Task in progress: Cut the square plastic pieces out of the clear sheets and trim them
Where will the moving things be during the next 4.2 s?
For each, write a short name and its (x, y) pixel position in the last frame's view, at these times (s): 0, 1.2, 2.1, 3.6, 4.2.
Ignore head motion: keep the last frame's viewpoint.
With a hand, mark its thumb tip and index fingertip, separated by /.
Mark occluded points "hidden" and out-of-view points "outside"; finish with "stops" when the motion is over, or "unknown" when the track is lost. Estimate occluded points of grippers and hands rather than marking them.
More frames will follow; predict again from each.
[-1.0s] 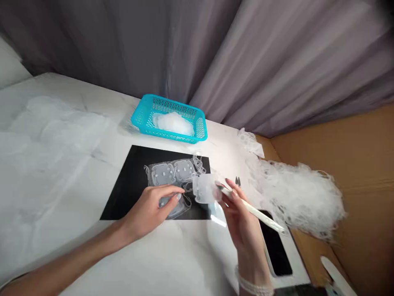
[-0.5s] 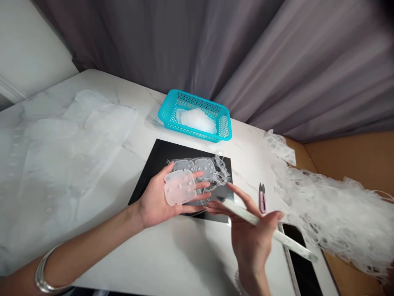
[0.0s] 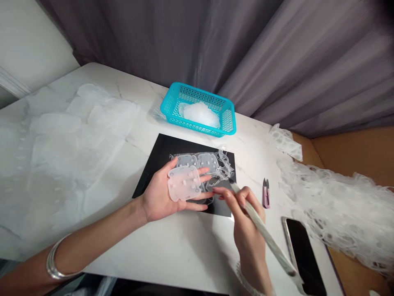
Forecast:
white-handled craft knife: (263, 229) (238, 217) (243, 221) (266, 228) (267, 223)
translucent square plastic piece: (184, 183) (194, 192) (201, 179) (211, 205) (203, 114)
left hand: (178, 156)/(207, 168) (199, 185)/(207, 180) (182, 160)/(201, 170) (198, 206)/(212, 205) (200, 137)/(208, 123)
right hand: (226, 191)/(239, 207) (225, 182)/(234, 200) (220, 188)/(237, 204) (229, 200)/(244, 210) (261, 192)/(240, 184)

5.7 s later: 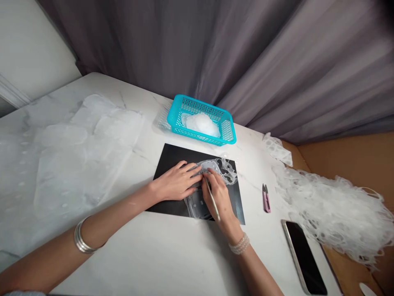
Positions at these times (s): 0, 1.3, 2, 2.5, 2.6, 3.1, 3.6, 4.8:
white-handled craft knife: (212, 198) hidden (250, 188) (254, 186) (261, 197) (259, 198) (252, 209) (269, 197)
translucent square plastic piece: (210, 168) (224, 172) (204, 178) (201, 171) (203, 172) (206, 177) (210, 173) (213, 176)
partly cut clear plastic sheet: (203, 176) (234, 194) stops
left hand: (197, 188)/(201, 178) (218, 162)/(223, 177) (220, 185)/(218, 179) (216, 166)/(213, 166) (217, 168)/(215, 167) (218, 173)/(219, 169) (202, 155)/(218, 165) (210, 161)/(225, 167)

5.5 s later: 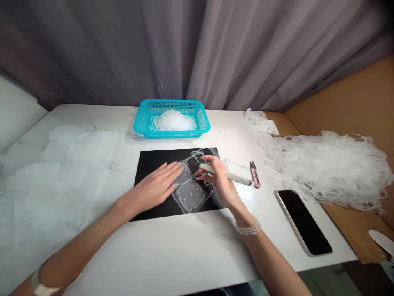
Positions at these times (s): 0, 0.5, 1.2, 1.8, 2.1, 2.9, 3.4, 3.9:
white-handled craft knife: (224, 173) (221, 191) (202, 230) (201, 234) (197, 239) (247, 205) (223, 201) (223, 207)
translucent square plastic piece: (190, 195) (190, 195) (190, 195) (190, 195) (190, 195) (197, 195) (176, 196) (176, 190)
left hand: (176, 181)/(185, 166) (181, 218)/(186, 196) (181, 219)/(183, 199) (179, 220)/(187, 204) (181, 224)/(186, 207) (175, 195)/(182, 187) (169, 197)/(176, 194) (161, 182)/(178, 182)
right hand: (215, 157)/(204, 159) (199, 177)/(199, 170) (188, 207)/(182, 203) (189, 205)/(181, 195) (184, 209)/(174, 196) (228, 189)/(223, 179) (209, 188)/(205, 180) (209, 188)/(199, 182)

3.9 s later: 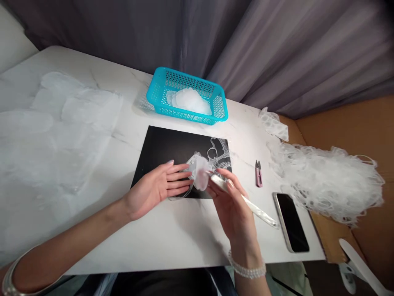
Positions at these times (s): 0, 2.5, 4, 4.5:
white-handled craft knife: (243, 199) (257, 199) (261, 201) (260, 191)
translucent square plastic piece: (201, 173) (244, 137) hidden hidden
translucent square plastic piece: (193, 163) (193, 163) (200, 172) (215, 180)
partly cut clear plastic sheet: (209, 160) (209, 160) (209, 170) (224, 184)
left hand: (175, 161)/(190, 165) (219, 112)/(223, 109) (199, 158)/(200, 156) (209, 160)/(201, 165)
right hand: (228, 178)/(218, 170) (263, 186)/(248, 188) (261, 180)/(240, 184) (255, 169)/(225, 164)

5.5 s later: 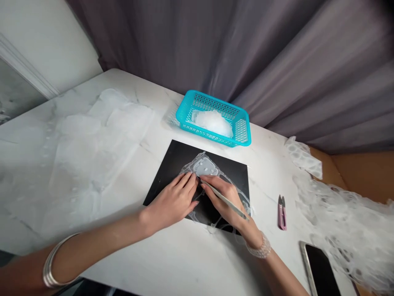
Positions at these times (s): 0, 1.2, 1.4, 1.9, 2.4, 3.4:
white-handled craft knife: (225, 200) (211, 212) (245, 191) (329, 200) (269, 185) (312, 183)
translucent square plastic piece: (204, 168) (204, 168) (206, 163) (271, 168) (224, 178) (195, 185)
partly cut clear plastic sheet: (212, 186) (220, 185) (213, 196) (211, 195) (207, 204) (207, 204)
left hand: (197, 199)/(197, 180) (194, 201)/(197, 185) (195, 200)/(200, 182) (192, 185)/(197, 182) (206, 180)/(216, 178) (183, 160)/(206, 170)
right hand: (204, 184)/(196, 177) (200, 187)/(189, 175) (230, 171)/(222, 164) (308, 176)/(306, 167) (255, 172)/(249, 163) (334, 171)/(303, 176)

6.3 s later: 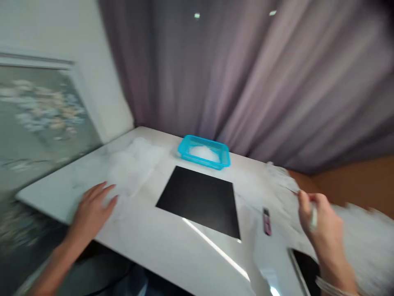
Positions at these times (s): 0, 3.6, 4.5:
white-handled craft knife: (313, 212) (287, 239) (224, 199)
right hand: (298, 194)/(303, 202) (271, 206)/(267, 204) (216, 188)/(213, 186)

